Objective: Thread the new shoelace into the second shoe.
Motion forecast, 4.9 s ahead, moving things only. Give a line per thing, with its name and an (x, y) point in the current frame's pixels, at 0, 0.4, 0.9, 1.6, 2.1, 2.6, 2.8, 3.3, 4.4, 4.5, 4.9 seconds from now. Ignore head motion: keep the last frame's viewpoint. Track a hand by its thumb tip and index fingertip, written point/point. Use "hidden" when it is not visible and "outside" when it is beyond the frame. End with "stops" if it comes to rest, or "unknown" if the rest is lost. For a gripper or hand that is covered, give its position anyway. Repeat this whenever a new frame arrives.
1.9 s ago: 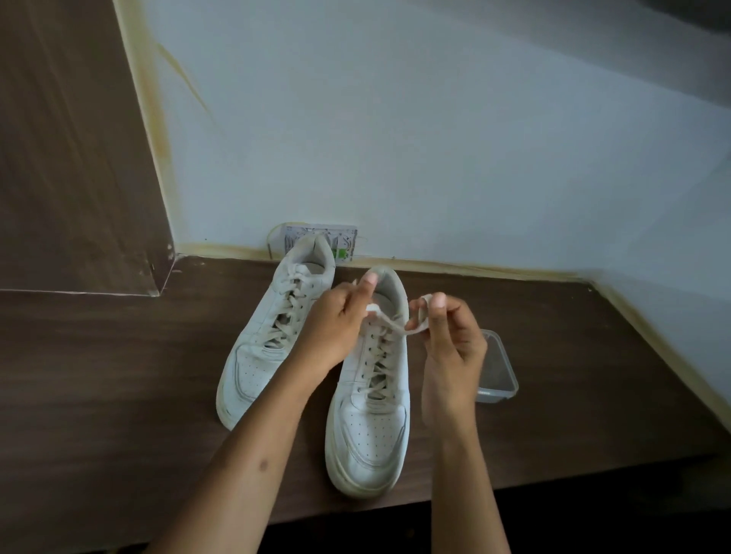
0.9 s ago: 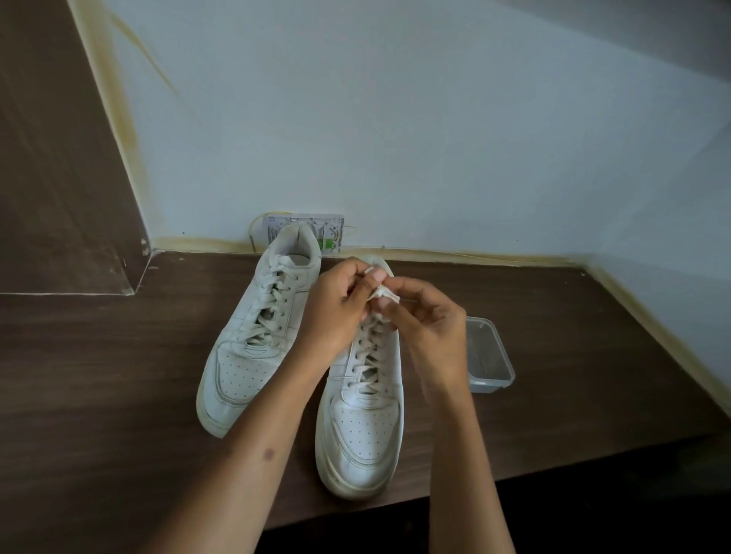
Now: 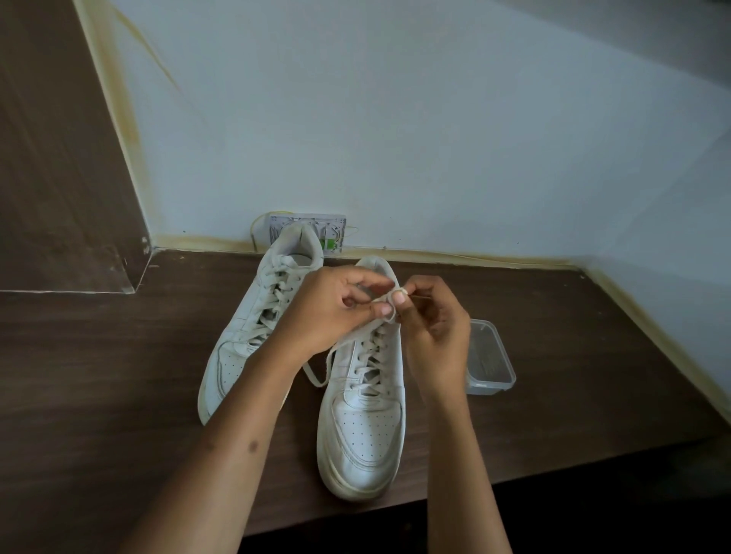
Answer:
white shoelace: (378, 321) (382, 311) (374, 308) (374, 309) (368, 323) (372, 318) (376, 315) (377, 313) (378, 322) (379, 323) (376, 306)
left hand: (394, 309)/(395, 282) (387, 289)/(400, 280) (375, 272)/(372, 250) (346, 278)/(355, 278) (352, 267)/(352, 276) (357, 302)/(348, 330) (366, 281)/(365, 307) (387, 284)/(399, 280) (398, 307)/(395, 292) (401, 314)/(404, 302) (386, 292)/(390, 272)
right hand: (397, 292)/(399, 293) (397, 292)/(390, 279) (391, 296)/(384, 298) (422, 309)/(417, 312) (430, 322)/(425, 313) (399, 312)/(399, 338) (421, 281)/(397, 294) (393, 291)/(391, 272) (402, 292)/(399, 288) (404, 292)/(402, 290) (387, 293)/(389, 281)

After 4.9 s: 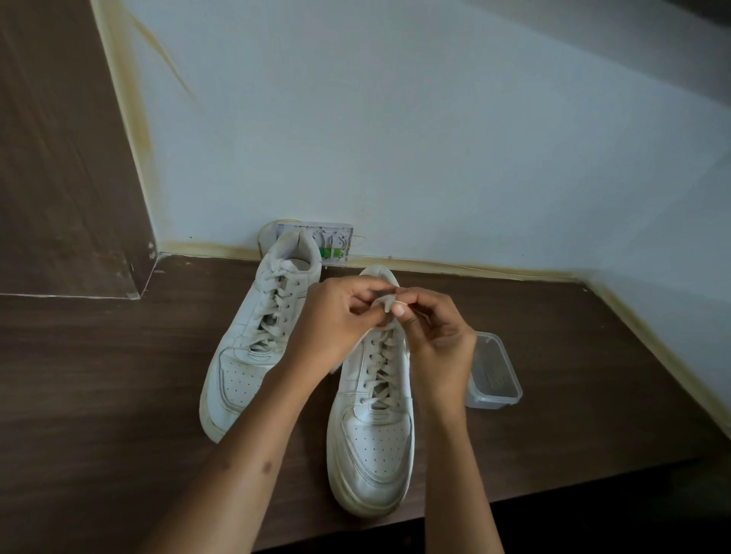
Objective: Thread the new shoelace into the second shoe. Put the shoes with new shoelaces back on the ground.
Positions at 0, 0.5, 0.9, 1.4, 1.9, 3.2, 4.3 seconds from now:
white sneaker: (258, 335) (258, 335) (258, 335) (258, 335) (258, 335) (268, 374) (310, 422)
white sneaker: (372, 400) (372, 400) (372, 400) (372, 400) (372, 400) (381, 394) (295, 315)
white shoelace: (386, 320) (380, 320) (384, 328) (386, 333) (389, 325) (387, 338) (277, 302)
left hand: (396, 306)/(401, 286) (377, 295)/(376, 269) (340, 299)/(346, 279) (344, 328)/(344, 325) (370, 297)/(367, 298) (331, 296)/(371, 265) (277, 353)/(263, 329)
right hand: (397, 307)/(401, 296) (396, 317)/(396, 311) (425, 346)/(423, 348) (423, 374)/(413, 372) (420, 291)/(407, 284) (408, 301)/(391, 299) (266, 470)/(310, 432)

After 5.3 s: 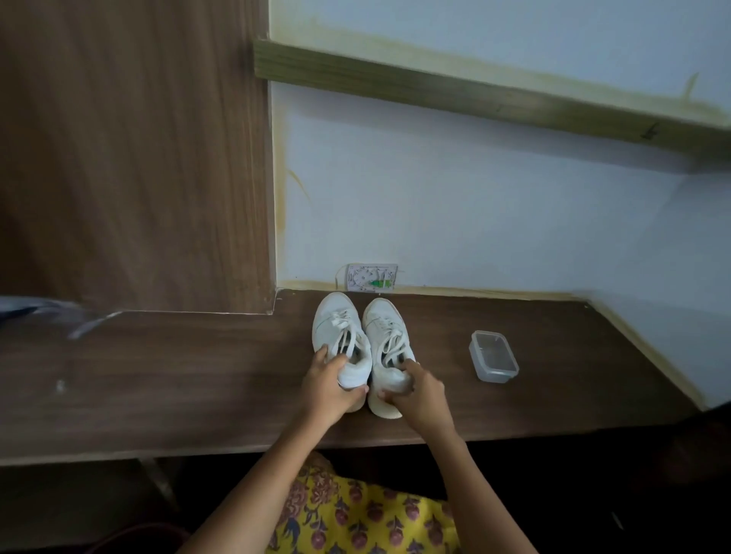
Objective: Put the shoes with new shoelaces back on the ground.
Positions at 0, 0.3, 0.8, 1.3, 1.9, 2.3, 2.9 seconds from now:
white sneaker: (388, 348) (390, 349) (394, 330) (452, 331) outside outside outside
white sneaker: (340, 337) (344, 342) (347, 332) (389, 333) (598, 540) outside outside
white shoelace: (342, 328) (346, 330) (348, 320) (392, 321) (609, 528) outside hidden
left hand: (368, 388)/(348, 359) (362, 391)/(347, 360) (364, 387)/(344, 356) (405, 403)/(382, 366) outside outside outside
right hand: (378, 394)/(392, 369) (375, 389)/(393, 364) (367, 375)/(385, 353) (413, 379)/(432, 368) outside outside outside

